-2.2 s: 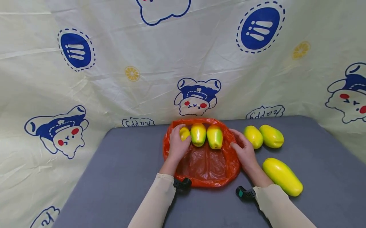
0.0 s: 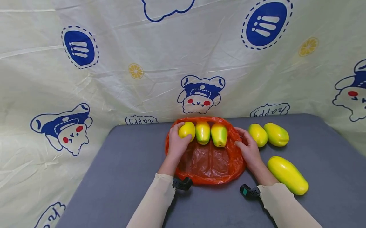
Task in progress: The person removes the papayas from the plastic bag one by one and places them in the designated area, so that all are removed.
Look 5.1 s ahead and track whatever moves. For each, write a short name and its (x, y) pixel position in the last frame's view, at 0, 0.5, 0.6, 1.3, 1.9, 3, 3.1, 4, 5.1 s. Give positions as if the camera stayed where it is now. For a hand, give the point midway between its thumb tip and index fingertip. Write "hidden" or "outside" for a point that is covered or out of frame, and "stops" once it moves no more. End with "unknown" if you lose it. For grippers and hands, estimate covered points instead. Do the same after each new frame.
small yellow papaya: (187, 131) (169, 128) (166, 127) (153, 128) (154, 135) (153, 138) stops
left hand: (194, 129) (177, 125) (173, 125) (161, 126) (161, 132) (162, 135) (162, 135) (160, 130) (180, 128)

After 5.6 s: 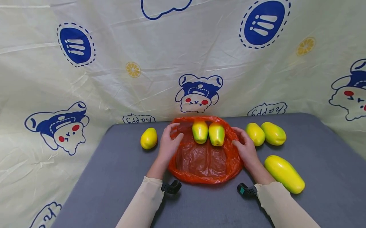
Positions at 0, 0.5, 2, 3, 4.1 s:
left hand: (188, 128) (197, 125) (208, 128) (208, 130) (205, 133)

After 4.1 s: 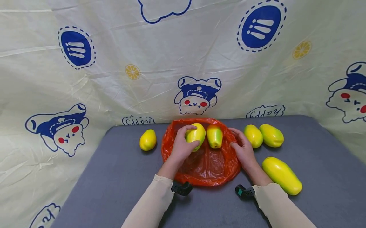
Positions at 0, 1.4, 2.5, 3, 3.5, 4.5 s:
yellow-green papaya: (196, 136) (153, 126) (130, 134) (130, 139) (131, 142) (131, 145)
left hand: (204, 134) (161, 123) (137, 129) (136, 134) stops

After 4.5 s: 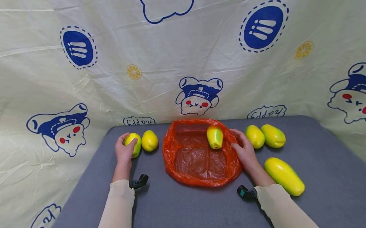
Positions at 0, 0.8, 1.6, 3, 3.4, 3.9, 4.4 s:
left hand: (139, 136) (142, 128) (169, 127) (214, 132) (219, 132) (222, 132) (224, 133)

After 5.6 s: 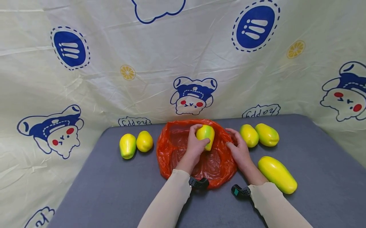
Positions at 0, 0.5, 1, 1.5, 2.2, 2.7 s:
yellow papaya with green stripe: (205, 137) (202, 137) (195, 143) (174, 150) (147, 154) (141, 161)
left hand: (212, 131) (209, 132) (201, 138) (181, 145) (155, 150) (152, 157)

